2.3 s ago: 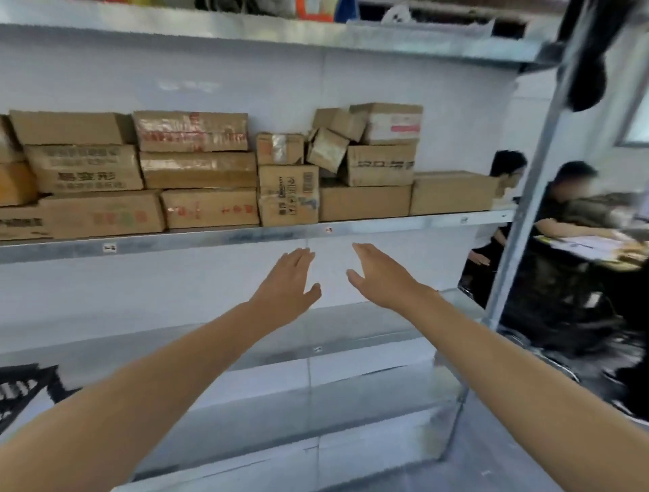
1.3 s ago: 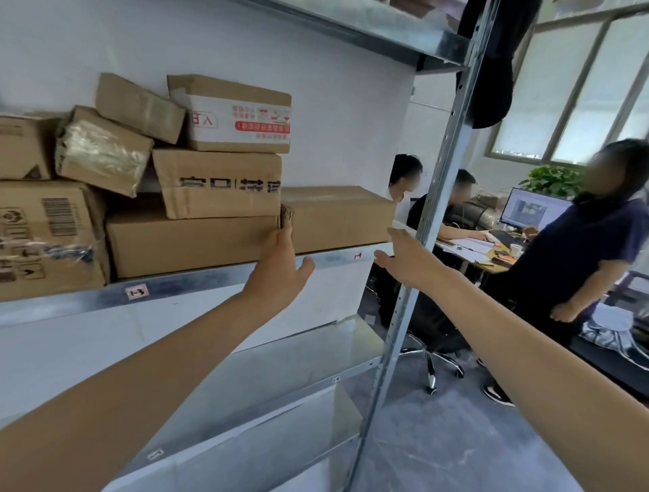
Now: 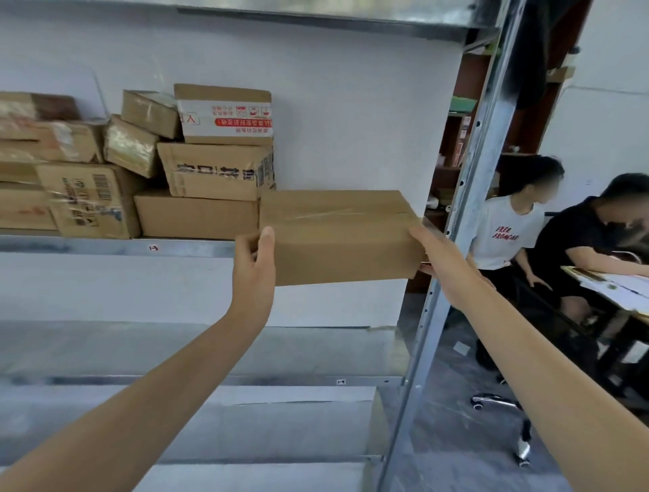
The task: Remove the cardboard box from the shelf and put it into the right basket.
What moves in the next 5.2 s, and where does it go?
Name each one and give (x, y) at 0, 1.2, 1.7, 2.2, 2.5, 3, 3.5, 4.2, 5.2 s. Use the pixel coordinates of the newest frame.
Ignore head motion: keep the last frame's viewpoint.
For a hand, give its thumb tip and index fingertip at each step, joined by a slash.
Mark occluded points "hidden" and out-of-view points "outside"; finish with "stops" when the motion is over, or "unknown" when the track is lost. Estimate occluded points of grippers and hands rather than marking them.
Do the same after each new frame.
long plain cardboard box with blue note: (340, 237) outside outside outside outside outside outside outside outside
right hand: (411, 225)/(407, 228) outside outside outside outside outside outside outside outside

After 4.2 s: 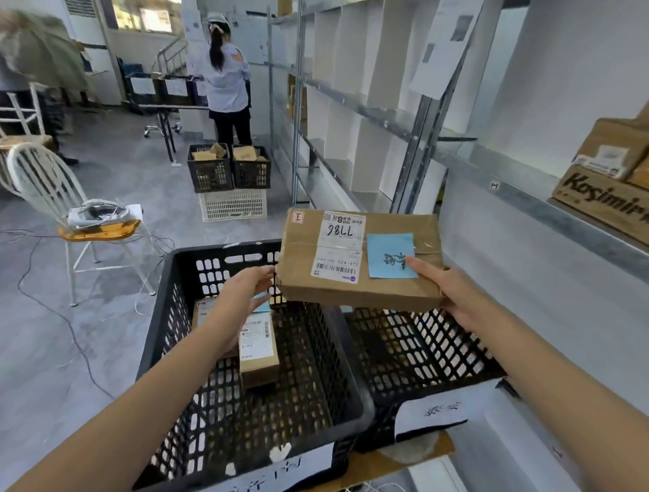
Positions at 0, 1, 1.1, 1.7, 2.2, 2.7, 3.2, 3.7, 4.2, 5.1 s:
long plain cardboard box with blue note: (360, 259) (394, 307) (395, 300) (406, 293) (389, 297) (380, 303) (380, 303) (380, 303) (380, 303) hidden
left hand: (267, 271)/(276, 271) (352, 257)/(346, 254) (351, 257)/(345, 255) (352, 259)/(348, 257) (363, 265)/(360, 262) (370, 268)/(359, 265) (383, 264)/(369, 247) (366, 273)/(355, 250) (462, 335)/(454, 293) unknown
right hand: (406, 261)/(407, 263) (420, 301)/(421, 304) (425, 294)/(423, 301) (407, 300)/(410, 314) (384, 327)/(382, 331) (398, 295)/(394, 296) (416, 245)/(415, 228) (410, 280)/(415, 252) (520, 348)/(532, 317) unknown

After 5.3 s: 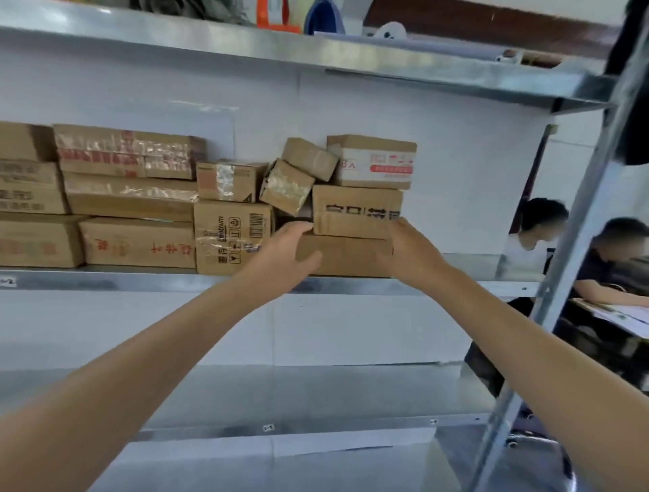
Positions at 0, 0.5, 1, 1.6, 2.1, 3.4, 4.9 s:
cardboard box with white and red tape: (372, 161) (381, 161) (383, 160) (392, 145) (206, 215) outside outside
left hand: (321, 250)/(314, 220) (357, 169)/(337, 135) (367, 167)/(360, 157) (335, 138)/(325, 159) (134, 233)/(139, 247) unknown
right hand: (380, 249)/(384, 232) (407, 174)/(422, 162) (401, 175)/(405, 164) (449, 138)/(455, 168) (257, 221)/(265, 199) outside outside

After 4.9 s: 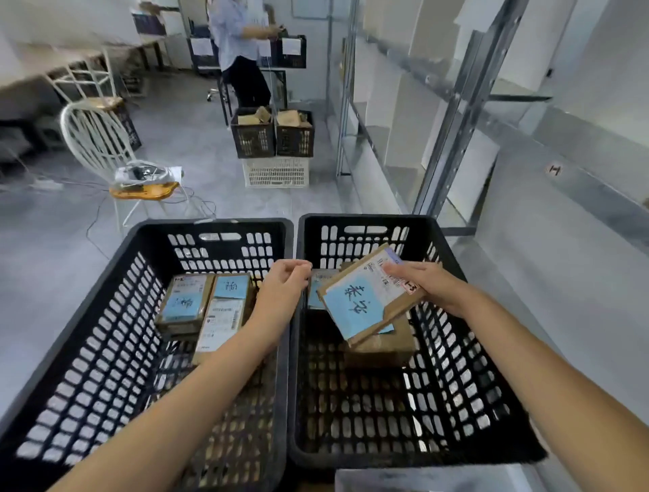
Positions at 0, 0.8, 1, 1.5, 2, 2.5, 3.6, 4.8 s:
long plain cardboard box with blue note: (383, 343) (383, 343) (383, 343) (383, 343) (383, 343) (383, 343) (383, 343) (382, 317)
cardboard box with white and red tape: (369, 294) (341, 315) (343, 319) (335, 342) (332, 348) (343, 393) (335, 340) (328, 346)
left hand: (308, 264)/(311, 265) (287, 276)/(294, 274) (289, 271)/(294, 268) (294, 266)/(292, 263) (313, 264)/(307, 260) (315, 262)/(312, 257) (314, 267)/(310, 263) (345, 274)/(354, 264)
right hand: (385, 271)/(380, 275) (342, 300)/(341, 303) (345, 304)/(345, 306) (336, 319)/(331, 318) (343, 342)/(331, 331) (355, 339)/(349, 325) (346, 322)/(360, 304) (394, 301)/(398, 286)

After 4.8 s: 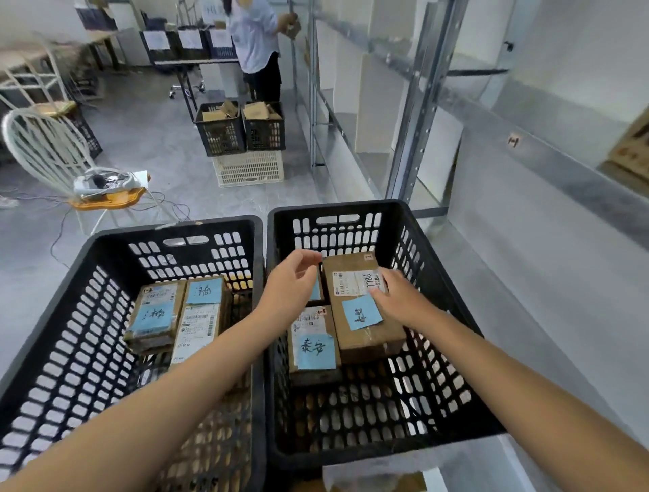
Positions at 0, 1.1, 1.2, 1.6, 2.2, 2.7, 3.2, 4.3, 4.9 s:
long plain cardboard box with blue note: (361, 304) (338, 349) stops
left hand: (315, 266)/(323, 255) outside outside unknown
right hand: (370, 288)/(373, 273) outside unknown

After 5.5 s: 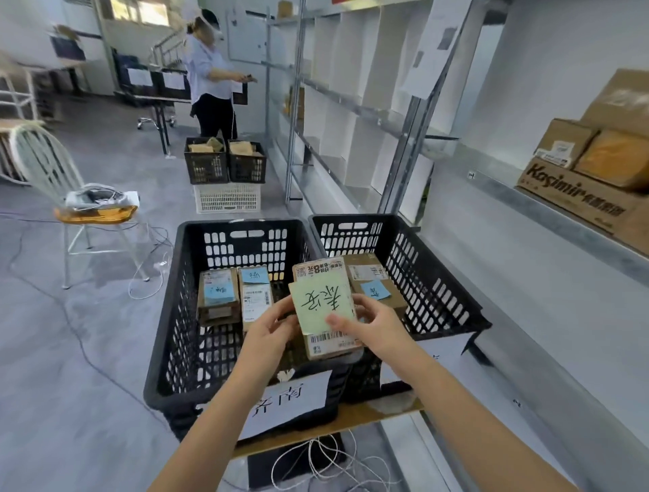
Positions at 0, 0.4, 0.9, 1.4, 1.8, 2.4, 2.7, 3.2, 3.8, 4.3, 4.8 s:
small cardboard box with green note: (327, 307) (382, 268) (398, 285) (401, 327) (391, 329) (392, 329) (392, 329) (392, 329) hidden hidden hidden
left hand: (295, 316)/(304, 295) (315, 288)/(329, 273) (351, 255)/(362, 245) (366, 250)/(376, 239) (371, 257)/(379, 248) (377, 257)/(379, 251) (398, 251)/(389, 243) (385, 260)/(381, 240) (592, 338)/(594, 294) unknown
right hand: (328, 317)/(338, 298) (386, 272)/(390, 262) (406, 289)/(400, 273) (409, 327)/(399, 319) (392, 322)/(395, 315) (402, 296)/(405, 301) (418, 253)/(421, 256) (429, 252)/(431, 256) outside unknown

